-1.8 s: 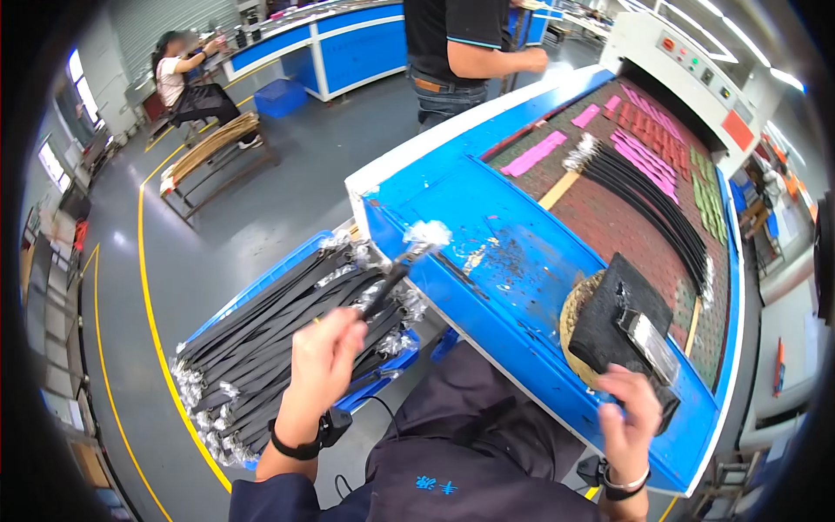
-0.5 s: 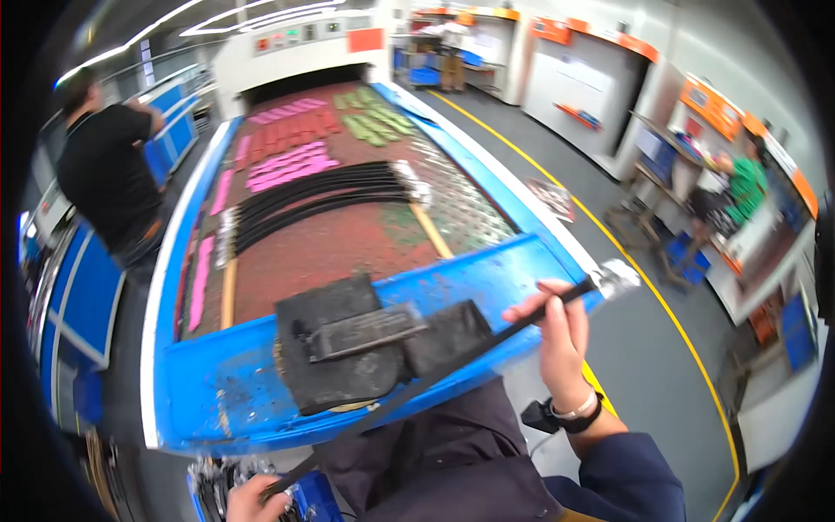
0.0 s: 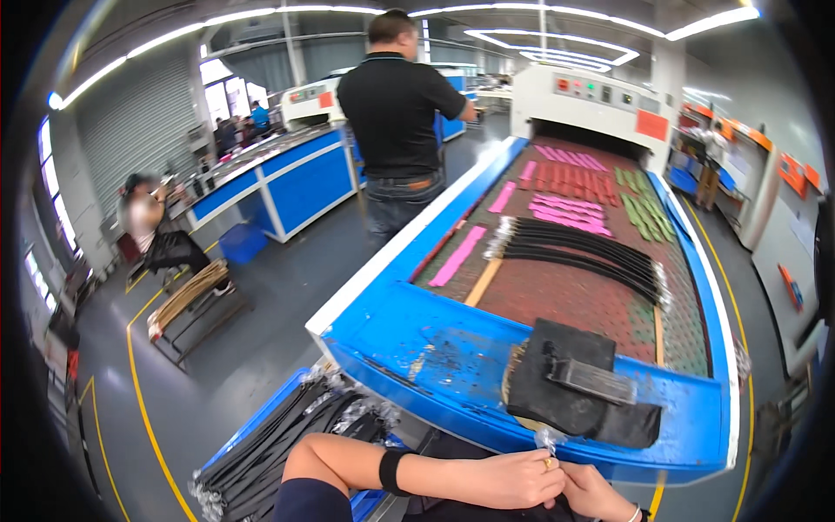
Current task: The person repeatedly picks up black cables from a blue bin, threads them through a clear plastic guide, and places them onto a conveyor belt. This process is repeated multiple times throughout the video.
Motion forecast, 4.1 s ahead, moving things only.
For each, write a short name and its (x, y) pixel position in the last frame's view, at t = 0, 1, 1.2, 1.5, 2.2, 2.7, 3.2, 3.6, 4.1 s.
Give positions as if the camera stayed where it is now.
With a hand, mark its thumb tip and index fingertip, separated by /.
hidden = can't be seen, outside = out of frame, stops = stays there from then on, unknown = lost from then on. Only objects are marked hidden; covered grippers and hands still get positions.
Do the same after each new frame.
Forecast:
black strap with plastic-wrapped metal clasps: (561, 506) (526, 469) (527, 473) (531, 484) (534, 467) (620, 480) (634, 472) (636, 459) (612, 484)
clear plastic applicator box with black tip: (591, 381) (591, 381) (591, 381) (591, 381) (591, 381) (591, 381) (603, 377) (672, 415) (635, 446)
left hand: (547, 496)/(545, 484) (507, 475)/(503, 469) (494, 471)/(490, 465) (487, 480)/(483, 473) (473, 454)/(482, 453) (452, 442)/(465, 437) (459, 442)/(479, 439) (505, 450)/(523, 444) (522, 458)/(536, 451)
right hand: (553, 476)/(544, 476) (527, 488)/(546, 481) (543, 491)/(553, 486) (554, 498)/(566, 492) (558, 482)/(555, 468) (614, 401)/(632, 362) (618, 400)/(633, 372) (711, 430)/(711, 380) (671, 468)/(694, 410)

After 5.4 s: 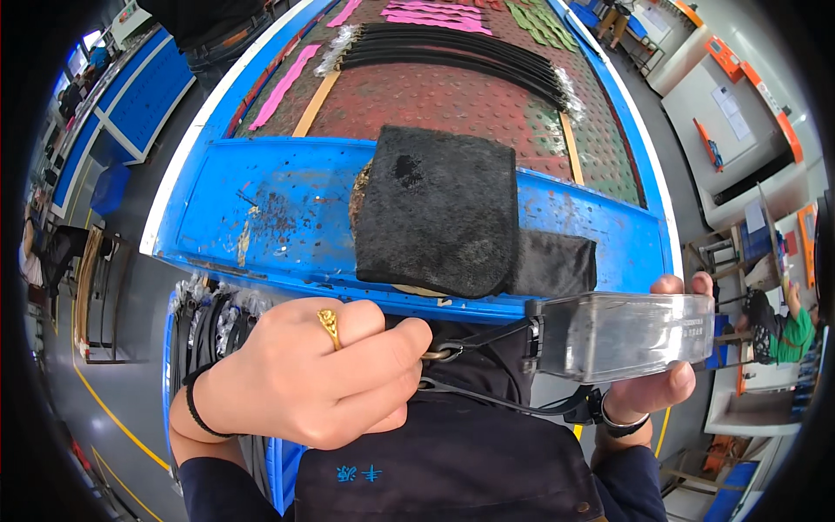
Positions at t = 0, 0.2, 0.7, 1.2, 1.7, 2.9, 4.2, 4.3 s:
black strap with plastic-wrapped metal clasps: (561, 408) (547, 413) (545, 414) (608, 369) (596, 394) (643, 253) (595, 377) (599, 381)
clear plastic applicator box with black tip: (621, 335) (597, 348) (583, 349) (644, 205) (484, 173) stops
left hand: (393, 376)/(400, 360) (397, 378)/(403, 361) (395, 380)/(394, 363) (346, 382)/(346, 375) (305, 391)/(313, 385) (432, 358)/(444, 346) (363, 358)/(393, 352) (365, 359)/(394, 353)
right hand: (687, 367)/(691, 267) (672, 383)/(676, 260) (664, 382)/(667, 257) (693, 252)/(706, 199) (514, 202)/(532, 165) (499, 435)/(496, 358) (593, 313)/(579, 277) (587, 335)/(572, 291)

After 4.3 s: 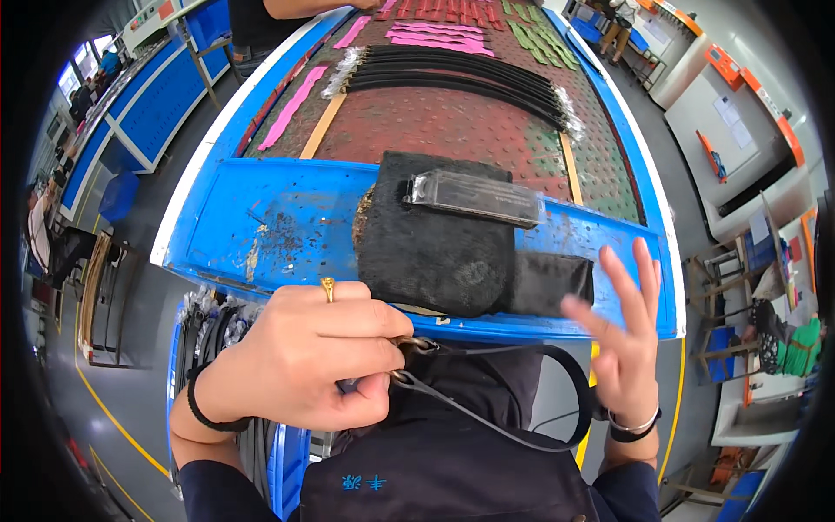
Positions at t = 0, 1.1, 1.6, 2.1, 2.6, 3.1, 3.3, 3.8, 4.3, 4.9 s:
black strap with plastic-wrapped metal clasps: (584, 394) (580, 391) (556, 461) (592, 402) (587, 391) (549, 457) (570, 438) (642, 338) (626, 340) (591, 341)
left hand: (365, 370)/(392, 364) (372, 382)/(397, 379) (384, 385)/(405, 382) (362, 391)/(373, 388) (374, 390)/(386, 388) (383, 396)/(394, 391) (375, 395)/(385, 392) (300, 349)/(326, 327) (270, 349)/(290, 328) (270, 353)/(284, 338)
right hand: (577, 351)/(564, 309) (578, 358)/(554, 319) (520, 439)/(492, 377) (579, 294)/(577, 266) (579, 325)/(571, 291) (529, 464)/(495, 390) (567, 409)/(525, 339) (556, 314)/(560, 294) (567, 330)/(567, 304) (576, 289)/(578, 261)

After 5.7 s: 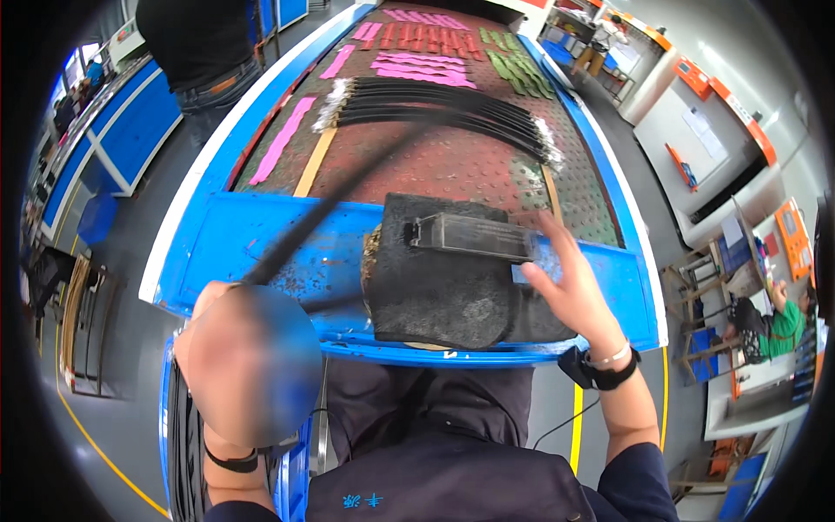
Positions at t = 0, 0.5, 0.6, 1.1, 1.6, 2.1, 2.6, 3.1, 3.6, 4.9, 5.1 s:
black strap with plastic-wrapped metal clasps: (411, 134) (436, 73) (460, 111) (539, 241) (530, 258) (529, 247) (565, 250) (558, 240) (418, 78) (561, 138) (548, 136)
clear plastic applicator box with black tip: (474, 238) (538, 260) (588, 268) (563, 345) (556, 349) (567, 349) (557, 352) (650, 315) (496, 249) (484, 256) (484, 256)
left hand: (257, 341)/(261, 321) (259, 326)/(257, 309) (283, 333)/(282, 312) (397, 369)/(411, 352) (404, 376)/(419, 359) (394, 373)/(411, 355) (400, 381)/(430, 369) (384, 371)/(395, 353) (249, 331)/(245, 333) (437, 391)/(438, 385) (436, 383)/(437, 382)
right hand: (529, 270)/(543, 218) (590, 275)/(583, 239) (652, 283)/(629, 244) (641, 364)/(645, 267) (633, 364)/(638, 267) (640, 368)/(652, 278) (637, 357)/(632, 268) (708, 344)/(696, 269) (523, 264)/(540, 224) (490, 446)/(477, 409) (547, 358)/(550, 327)

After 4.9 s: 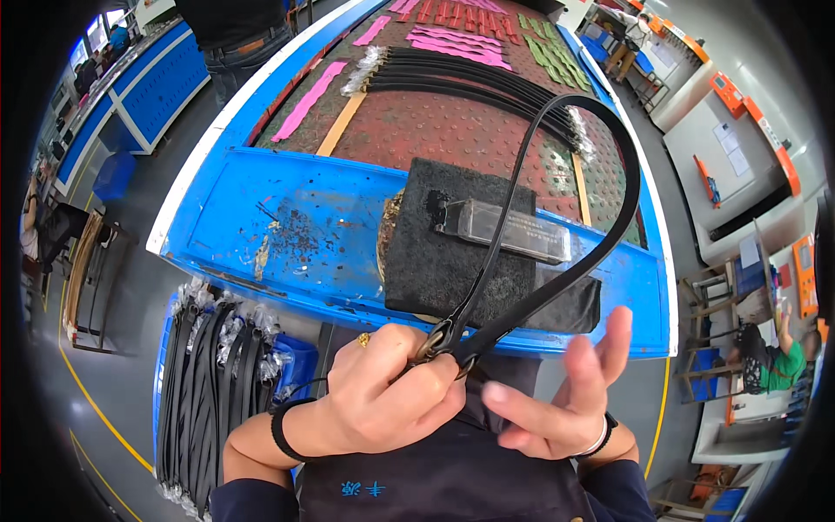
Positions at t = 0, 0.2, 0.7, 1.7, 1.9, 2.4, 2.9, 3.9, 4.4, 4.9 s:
black strap with plastic-wrapped metal clasps: (603, 111) (589, 107) (618, 132) (593, 220) (614, 253) (605, 242) (593, 245) (599, 180) (675, 202) (676, 297)
left hand: (444, 369)/(448, 362) (445, 360)/(447, 359) (463, 375)/(477, 369) (420, 353)/(410, 338) (434, 370)/(428, 359) (426, 372)/(425, 361) (431, 368)/(434, 358) (395, 319)/(384, 310) (435, 288)/(445, 312) (444, 341)/(456, 280)
right hand: (493, 436)/(486, 394) (561, 348)/(568, 315) (496, 439)/(504, 384) (601, 338)/(594, 321) (551, 420)/(546, 377) (620, 424)/(607, 386) (607, 374)/(587, 346) (596, 319)/(599, 291) (606, 347)/(618, 319) (567, 350)/(558, 310)

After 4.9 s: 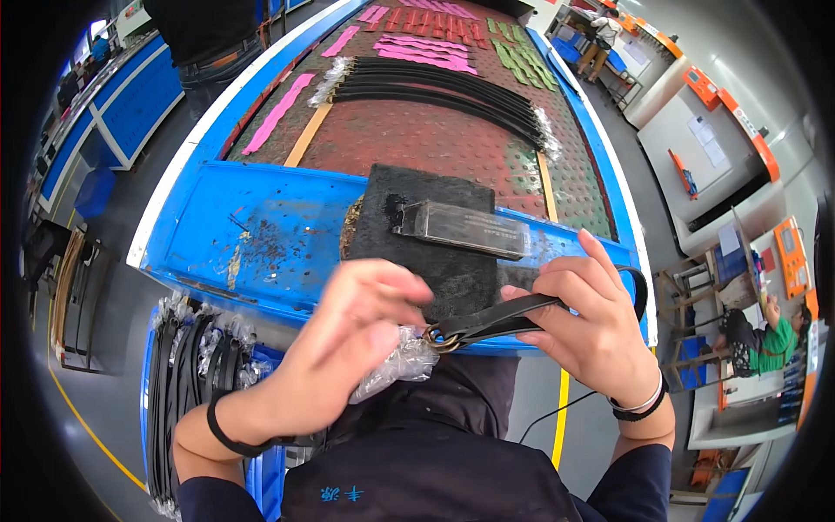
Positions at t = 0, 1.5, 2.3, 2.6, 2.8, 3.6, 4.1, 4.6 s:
black strap with plastic-wrapped metal clasps: (637, 281) (540, 370) (525, 422) (525, 424) (526, 427) (528, 422) (527, 423) (576, 351)
clear plastic applicator box with black tip: (466, 230) (467, 231) (551, 354) (549, 358) (550, 361) (566, 366) (553, 367) (609, 232)
left hand: (393, 330)/(409, 275) (307, 393)/(313, 381) (390, 394)/(391, 391) (392, 399)/(394, 396) (389, 399)/(394, 396) (415, 415)/(384, 398) (418, 414)/(385, 398) (342, 400)/(337, 382)
right hand: (530, 343)/(517, 302) (504, 268)/(520, 214) (624, 370)/(628, 286) (623, 383)/(637, 295) (626, 386)/(642, 299) (646, 377)/(643, 290) (637, 379)/(631, 288) (658, 267)/(652, 222)

